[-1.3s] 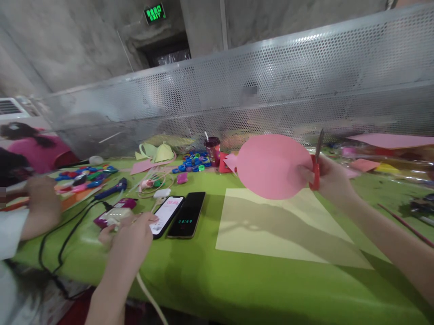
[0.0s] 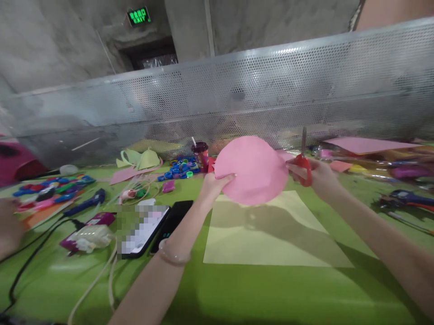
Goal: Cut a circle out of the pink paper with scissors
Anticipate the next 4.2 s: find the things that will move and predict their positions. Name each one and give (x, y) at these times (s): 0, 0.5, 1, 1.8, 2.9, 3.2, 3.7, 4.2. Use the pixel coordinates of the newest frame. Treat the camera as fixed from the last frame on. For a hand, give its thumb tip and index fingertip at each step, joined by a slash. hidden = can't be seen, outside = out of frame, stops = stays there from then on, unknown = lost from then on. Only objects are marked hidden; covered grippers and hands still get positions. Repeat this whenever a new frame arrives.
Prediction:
pink paper circle: (251, 170) (250, 190) (241, 173) (244, 191) stops
red-handled scissors: (303, 162) (289, 175) (287, 180) (288, 180) stops
left hand: (235, 174)/(231, 170) (233, 177)/(232, 175) (222, 171)/(221, 169) stops
right hand: (287, 165)/(288, 165) (277, 185)/(279, 183) (272, 183)/(278, 185) (282, 187)/(285, 189) (281, 189)/(285, 191) (280, 188)/(283, 191) stops

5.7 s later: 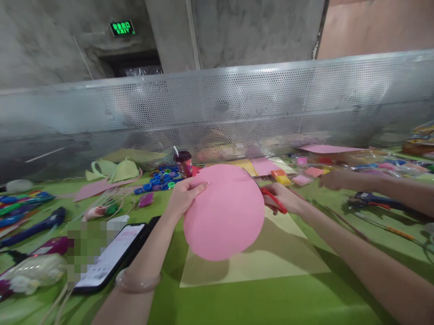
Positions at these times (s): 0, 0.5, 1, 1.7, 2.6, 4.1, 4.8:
pink paper circle: (224, 211) (223, 214) (223, 217) (222, 219) (221, 217) (221, 225) (220, 229)
left hand: (208, 183)/(207, 182) (210, 186)/(209, 184) (211, 188)/(210, 186) (211, 188)/(211, 186) (209, 186)/(207, 185) (213, 190)/(212, 189) (213, 193)/(212, 192)

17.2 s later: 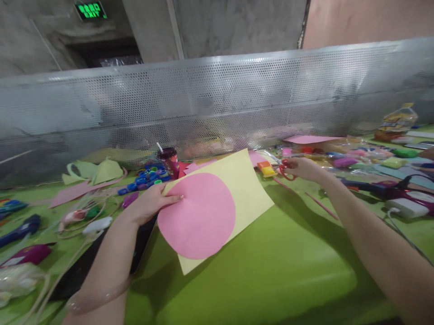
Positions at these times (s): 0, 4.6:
pink paper circle: (197, 216) (236, 272)
pale yellow paper sheet: (235, 199) (307, 263)
left hand: (185, 199)/(187, 188) (215, 234)/(226, 218)

